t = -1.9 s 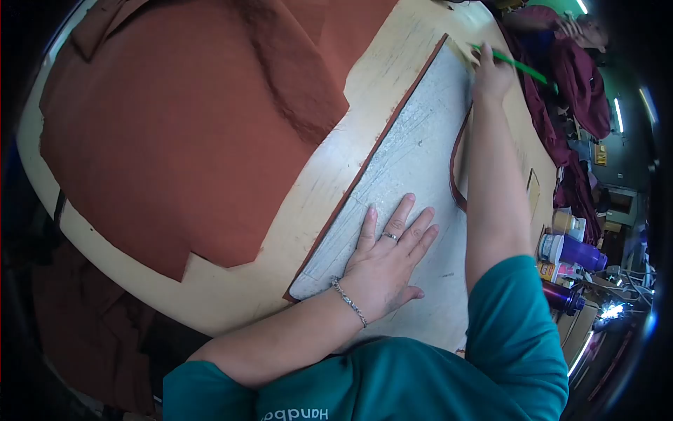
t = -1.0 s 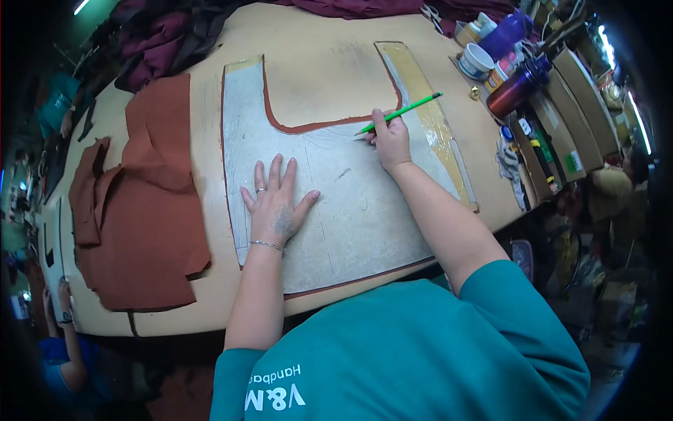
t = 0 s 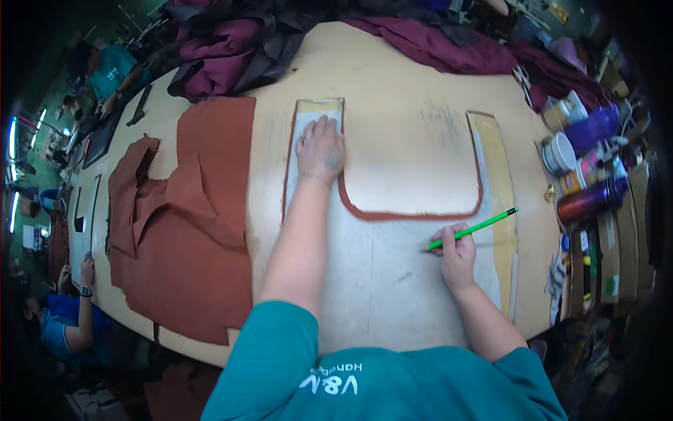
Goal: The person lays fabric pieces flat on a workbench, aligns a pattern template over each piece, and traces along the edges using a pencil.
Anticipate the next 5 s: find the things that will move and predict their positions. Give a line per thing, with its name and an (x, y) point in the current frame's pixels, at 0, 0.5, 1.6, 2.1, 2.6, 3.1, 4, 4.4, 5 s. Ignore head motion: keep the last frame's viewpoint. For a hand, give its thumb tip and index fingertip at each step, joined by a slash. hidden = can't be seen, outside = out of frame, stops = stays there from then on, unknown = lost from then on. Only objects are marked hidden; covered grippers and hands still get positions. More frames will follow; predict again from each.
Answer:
green pencil: (471, 229) (328, 61) (328, 62) (369, 77) (357, 165) (414, 208) (359, 203) (504, 199) (492, 103)
left hand: (340, 137)/(331, 121) (332, 133)/(324, 116) (330, 123)/(325, 109) stops
right hand: (444, 223)/(442, 229) (304, 78)/(311, 80) (309, 87)/(319, 82) (342, 91)/(350, 93) (338, 172)/(339, 164) (383, 220)/(392, 214) (341, 208)/(342, 196) (468, 212)/(473, 210) (474, 125)/(477, 124)

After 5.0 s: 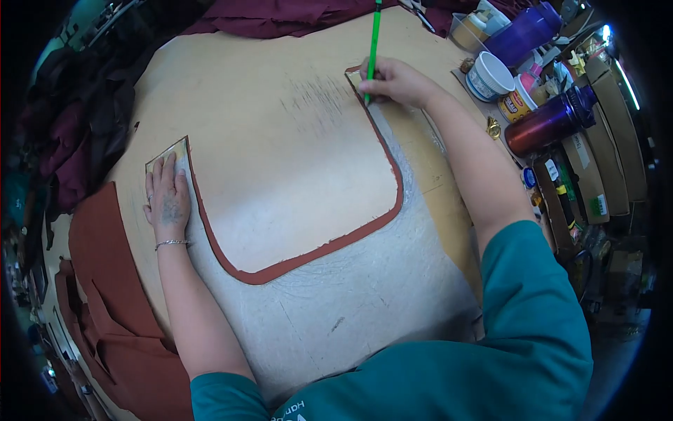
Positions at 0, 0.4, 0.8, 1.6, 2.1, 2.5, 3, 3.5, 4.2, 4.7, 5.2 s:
green pencil: (373, 47) (291, 53) (201, 87) (408, 207) (378, 73) (279, 58) (195, 114) (206, 96) (216, 240) (229, 265) (327, 209)
right hand: (358, 86)/(363, 84) (255, 85)/(263, 84) (179, 125)/(186, 121) (355, 240)/(361, 232) (368, 110)/(374, 106) (251, 85)/(258, 84) (175, 154)/(182, 148) (182, 130)/(190, 126) (216, 280)/(212, 268) (237, 291)/(236, 279) (299, 264)/(306, 254)

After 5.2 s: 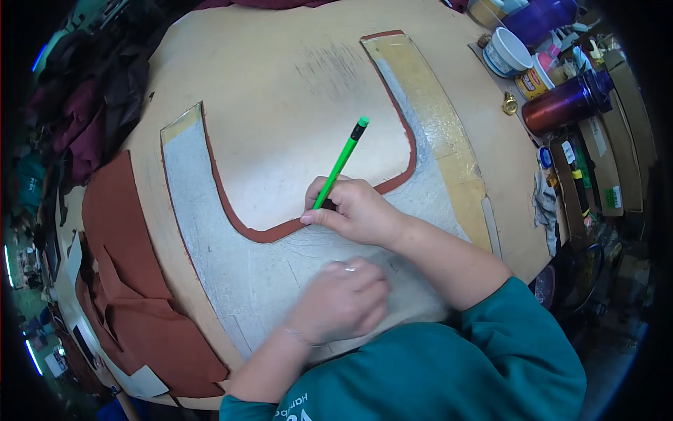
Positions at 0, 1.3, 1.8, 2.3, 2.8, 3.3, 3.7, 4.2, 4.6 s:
green pencil: (339, 166) (253, 199) (446, 116) (397, 37) (460, 10) (386, 4) (393, 12) (470, 39) (470, 43)
left hand: (365, 291)/(370, 275) (409, 287)/(410, 249) (417, 283)/(419, 239) (413, 283)/(417, 239) (440, 143)/(427, 109) (419, 86)/(403, 54) (415, 85)/(399, 55) (421, 94)/(401, 57) (437, 110)/(412, 60)
right hand: (308, 221)/(315, 211) (290, 236)/(292, 220) (407, 166)/(412, 160) (382, 70)/(384, 65) (430, 1)/(429, 9) (366, 20)/(373, 22) (383, 19)/(389, 18) (440, 33)/(442, 37) (440, 56)/(446, 60)

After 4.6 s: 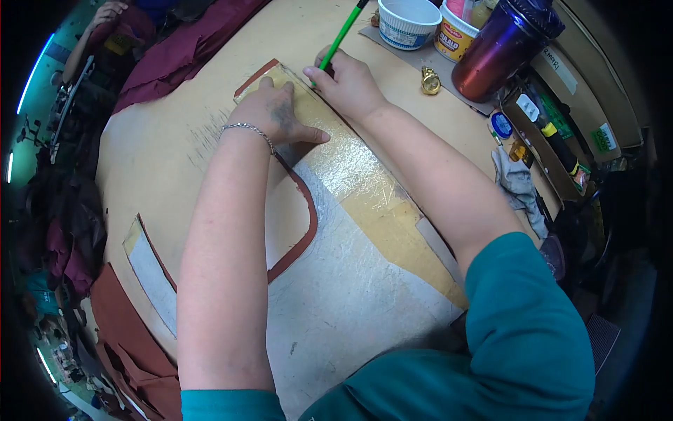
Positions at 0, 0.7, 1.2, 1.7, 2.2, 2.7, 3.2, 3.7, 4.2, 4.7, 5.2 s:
green pencil: (341, 37) (371, 63) (492, 188) (477, 182) (477, 181) (513, 264) (489, 192) (489, 211) (504, 238) (536, 294) (522, 248)
left hand: (325, 143)/(286, 94) (321, 144)/(283, 98) (327, 149)/(299, 108) (452, 292)/(427, 238) (445, 288)/(424, 235) (452, 295)/(421, 237) unknown
right hand: (310, 74)/(323, 72) (337, 102)/(346, 97) (442, 187)/(448, 185) (429, 200)/(435, 196) (429, 197)/(436, 194) (462, 270)/(464, 264) (436, 207)/(441, 204) (450, 235)/(456, 232) (464, 262)/(470, 257) (501, 308)/(505, 302) (481, 265)/(484, 263)

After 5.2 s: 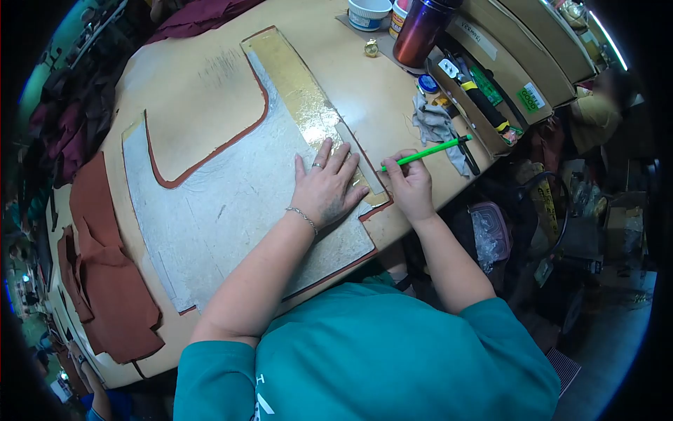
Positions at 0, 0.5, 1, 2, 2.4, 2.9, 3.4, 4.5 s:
green pencil: (426, 153) (377, 99) (364, 128) (315, 171) (355, 136) (381, 145) (388, 120) (342, 114)
grey U-shaped pattern template: (244, 202) (244, 202) (244, 202) (232, 241) (231, 236) (257, 234) (276, 213) (274, 213)
left hand: (366, 192)/(355, 155) (365, 189)/(355, 155) (233, 205)/(216, 189) (153, 290)/(149, 285) (155, 296)/(149, 284) (191, 289)/(168, 285) (171, 284)/(148, 286) (143, 268)/(141, 259)
right hand: (385, 160)/(390, 162) (352, 126)/(360, 125) (379, 155)/(378, 152) (333, 196)/(341, 167) (352, 173)/(358, 151) (383, 174)/(391, 152) (393, 146)/(404, 127) (352, 133)/(364, 124)

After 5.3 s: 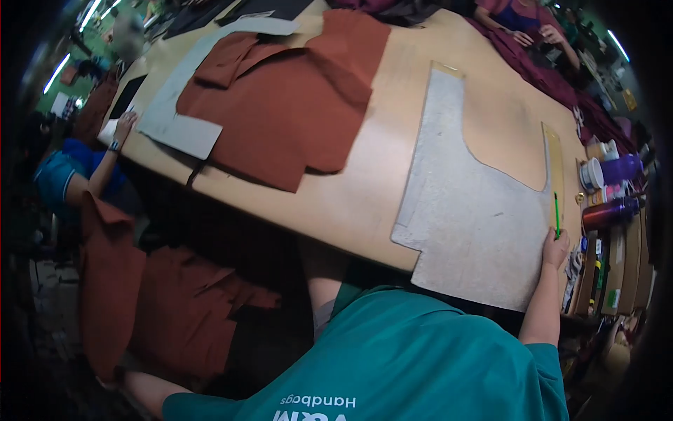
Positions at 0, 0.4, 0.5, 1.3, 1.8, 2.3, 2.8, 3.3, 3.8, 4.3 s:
green pencil: (556, 215) (557, 217) (556, 217) (555, 217) (554, 216) (557, 220) (538, 204) (522, 257) (534, 258) (534, 259)
grey U-shaped pattern template: (478, 216) (481, 220) (480, 220) (459, 220) (463, 218) (489, 275) (421, 265) stops
rust-brown fabric piece: (109, 284) (169, 316) (169, 316) hidden hidden hidden hidden hidden hidden hidden
rust-brown fabric piece: (273, 105) (273, 105) (273, 105) (276, 95) (277, 74) (459, 166) (473, 182) (484, 191) stops
rust-brown fabric piece: hidden hidden hidden hidden (322, 138) (322, 138) (314, 92) (387, 110) (294, 93) (277, 103)
left hand: (95, 358)/(97, 363) (135, 355)/(134, 363) (129, 351)/(128, 360) (354, 85)/(340, 85) outside (520, 239)/(527, 232) (322, 134)/(302, 114) (457, 199)/(464, 169) (270, 114)/(243, 110) (188, 111)/(176, 107)
right hand: (553, 227)/(559, 231) (553, 230)/(558, 234) (554, 229)/(559, 234) (553, 231)/(556, 234) (553, 231)/(556, 233) (551, 230)/(551, 235) (536, 224)/(546, 222) (525, 276)/(535, 266) (539, 279)/(544, 268) (538, 280)/(544, 266)

